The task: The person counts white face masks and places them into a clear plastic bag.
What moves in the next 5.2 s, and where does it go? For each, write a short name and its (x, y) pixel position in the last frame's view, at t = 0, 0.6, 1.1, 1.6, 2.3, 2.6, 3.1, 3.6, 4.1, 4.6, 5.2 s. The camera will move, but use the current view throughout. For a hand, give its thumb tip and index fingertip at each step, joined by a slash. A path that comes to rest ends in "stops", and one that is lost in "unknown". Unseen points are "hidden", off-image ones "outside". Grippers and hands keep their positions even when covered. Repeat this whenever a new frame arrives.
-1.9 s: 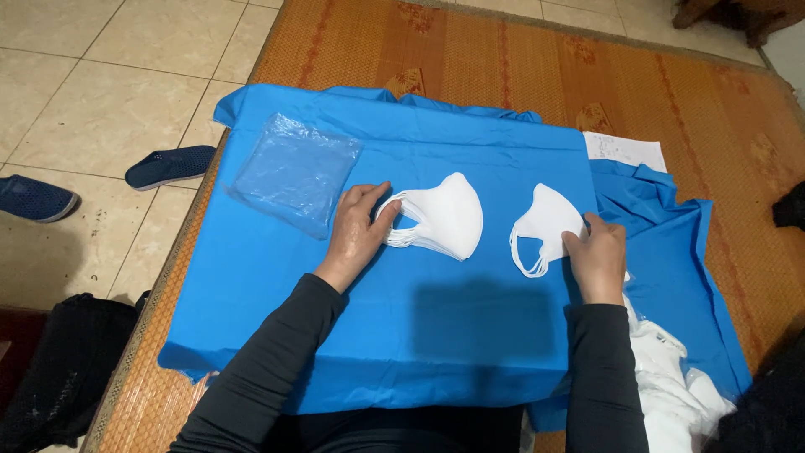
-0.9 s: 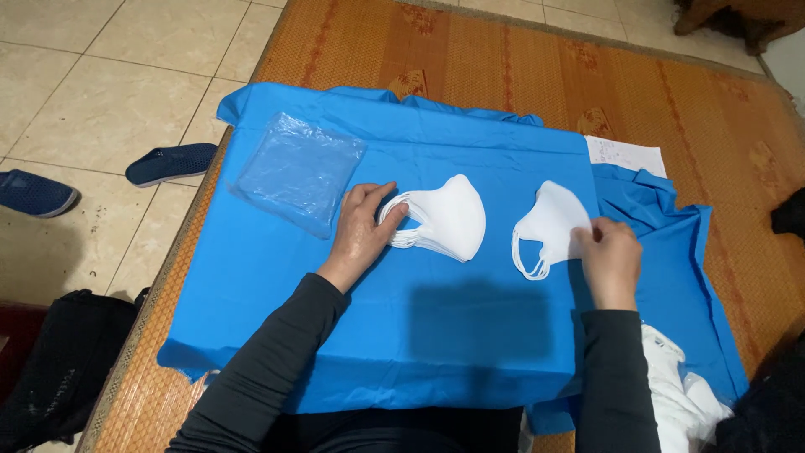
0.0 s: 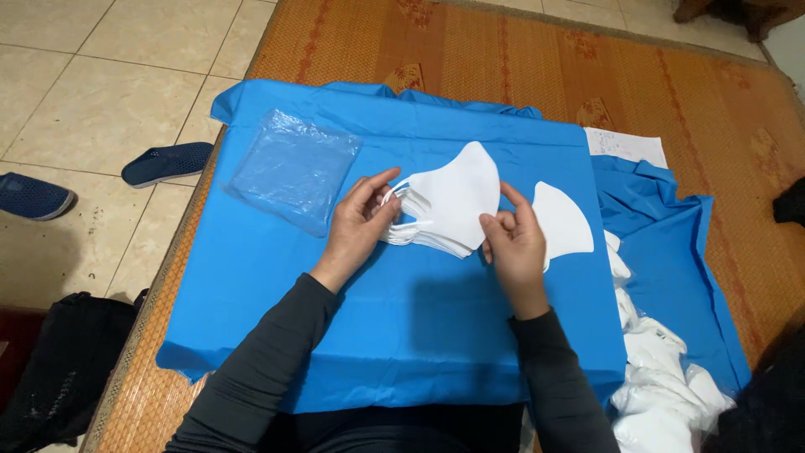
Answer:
white face mask: (455, 196) (446, 207) (443, 210) (445, 211) (445, 211) (445, 211) (445, 211) hidden hidden hidden hidden
white face mask: (561, 223) (561, 223) (561, 223) (561, 223) (552, 219) (551, 220) (560, 214) (461, 197) (444, 208) stops
left hand: (401, 204)/(401, 171) (392, 202)/(398, 182) (393, 213)/(396, 184) (399, 205)/(389, 183) (396, 202)/(384, 178) (396, 202)/(385, 180) (404, 208)/(392, 180) (411, 221)/(408, 173) (394, 202)/(398, 180) (391, 210)/(396, 189) (401, 204)/(392, 176)
right hand: (482, 217)/(494, 185) (474, 224)/(478, 200) (466, 226)/(464, 209) (540, 218)/(547, 197) (565, 233)/(584, 208) (564, 233)/(584, 207) (592, 217)/(600, 216) (495, 214)/(506, 184) (473, 222)/(483, 195) (477, 221)/(477, 206) (564, 228)/(591, 198)

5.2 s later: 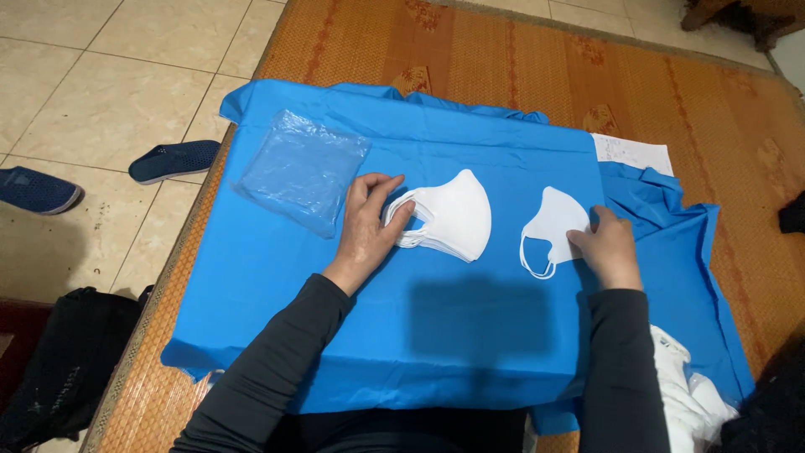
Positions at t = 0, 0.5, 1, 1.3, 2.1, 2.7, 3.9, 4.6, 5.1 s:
stack of white face masks: (449, 229) (449, 229) (449, 229) (449, 229) (471, 215) (475, 231) (485, 244) (469, 269) (444, 281)
white face mask: (558, 224) (558, 205) (469, 206) (462, 211) hidden hidden hidden hidden hidden
left hand: (411, 207)/(402, 179) (413, 207)/(406, 172) (421, 196)/(423, 167) (414, 198)/(417, 175) (457, 222)/(440, 204) (454, 269)/(451, 227) (463, 273)/(459, 241) (406, 293)/(415, 254) (308, 227)/(319, 211)
right hand: (570, 235)/(598, 206) (585, 211)/(587, 213) (494, 222)/(508, 188) (485, 225)/(499, 196) (480, 233)/(495, 202) (461, 275)/(480, 228) (462, 292)/(503, 230) (479, 285)/(478, 263) (459, 291)/(465, 253)

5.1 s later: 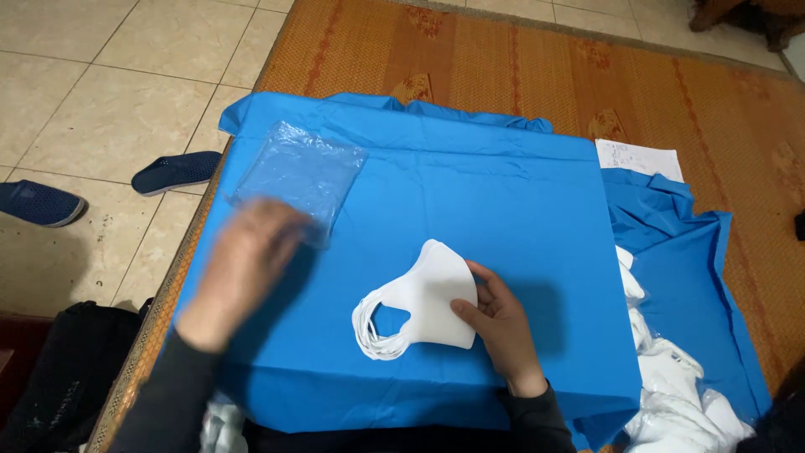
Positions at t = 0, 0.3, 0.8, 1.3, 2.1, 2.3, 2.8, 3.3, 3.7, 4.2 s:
stack of white face masks: (428, 301) (427, 301) (425, 301) (420, 293) (417, 294) (418, 294) (424, 280) (418, 272) (422, 262) (434, 221)
clear plastic bag: (301, 180) (301, 185) (337, 194) (429, 214) (442, 213) (444, 212) (451, 211) (442, 211) (440, 215) (429, 219)
left hand: (299, 240)/(309, 223) (256, 220)/(260, 181) (300, 211)/(298, 211) (407, 253)/(404, 245) (415, 232)/(405, 225) (413, 250)/(403, 242) (416, 268)/(411, 266) (409, 255)/(405, 267) (406, 279)/(405, 269) (390, 261)/(405, 256)
right hand: (455, 303)/(461, 264) (454, 303)/(462, 264) (452, 307)/(461, 265) (445, 296)/(454, 246) (436, 294)/(425, 269) (441, 291)/(432, 271) (454, 280)/(449, 257) (451, 294)/(434, 250) (464, 279)/(441, 236) (447, 236)/(422, 203)

